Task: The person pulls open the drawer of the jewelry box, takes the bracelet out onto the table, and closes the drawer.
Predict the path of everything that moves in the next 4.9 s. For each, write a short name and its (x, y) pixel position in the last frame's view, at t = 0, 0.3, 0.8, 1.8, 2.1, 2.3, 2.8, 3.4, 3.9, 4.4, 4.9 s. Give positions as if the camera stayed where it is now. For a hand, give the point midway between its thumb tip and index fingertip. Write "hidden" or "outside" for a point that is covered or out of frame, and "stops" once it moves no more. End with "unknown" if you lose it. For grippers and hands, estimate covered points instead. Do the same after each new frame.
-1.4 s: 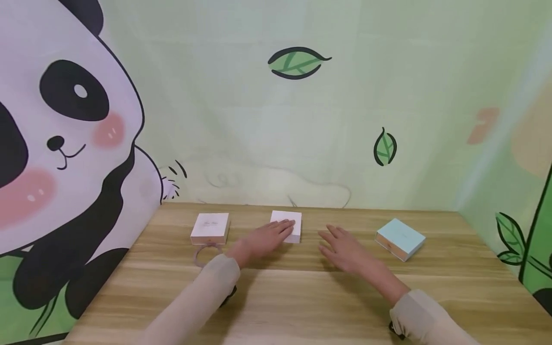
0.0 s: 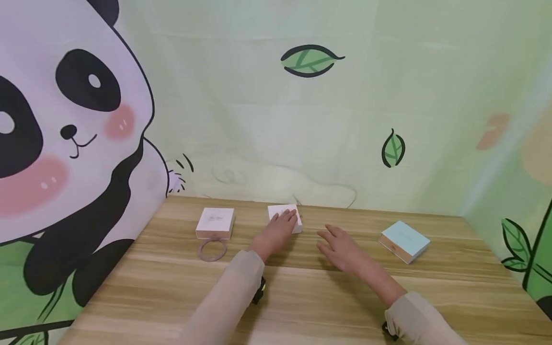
right hand: (312, 233) (312, 234) (311, 232) (305, 216) (303, 219) (302, 220) (306, 222) (318, 224) (324, 223) (327, 224) (323, 213)

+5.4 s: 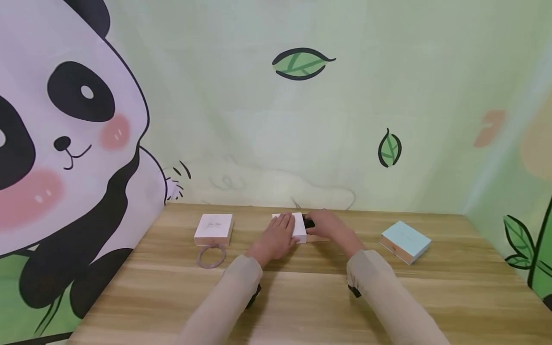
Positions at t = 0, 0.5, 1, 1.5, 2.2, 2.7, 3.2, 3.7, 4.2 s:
pale purple bangle bracelet: (311, 224) (312, 221) (313, 218) (314, 215) (310, 241) (307, 261) stops
right hand: (300, 221) (301, 223) (300, 226) (303, 215) (300, 238) (295, 258) (294, 253) (325, 228) (321, 226)

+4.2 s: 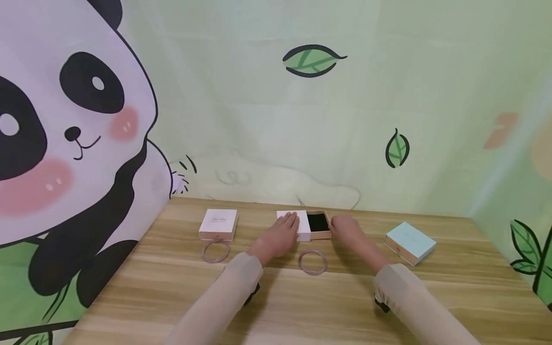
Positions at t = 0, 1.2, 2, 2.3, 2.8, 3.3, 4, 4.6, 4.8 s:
pale purple bangle bracelet: (312, 263) (312, 263) (312, 263) (312, 263) (312, 263) (312, 263) (306, 256) (299, 249) (299, 248)
right hand: (326, 225) (305, 232) (312, 229) (317, 230) (317, 229) (318, 231) (326, 234) (339, 234) (347, 233)

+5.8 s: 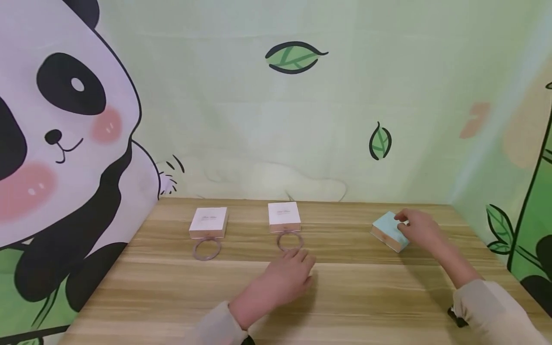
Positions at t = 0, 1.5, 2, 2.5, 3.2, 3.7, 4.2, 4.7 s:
light blue jewelry box with drawer: (392, 231) (393, 229) (393, 231) (378, 229) (369, 228) (364, 226) stops
left hand: (307, 262) (396, 251) (391, 233) (368, 235) (368, 229) (364, 225) (365, 231) (363, 225)
right hand: (384, 218) (415, 232) (412, 231) (405, 232) (400, 230) (398, 228) (396, 228) (393, 232)

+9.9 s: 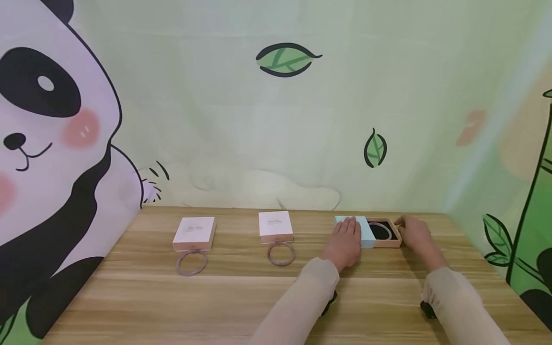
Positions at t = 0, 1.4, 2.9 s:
pale grey bangle bracelet: (379, 231) hidden (373, 256)

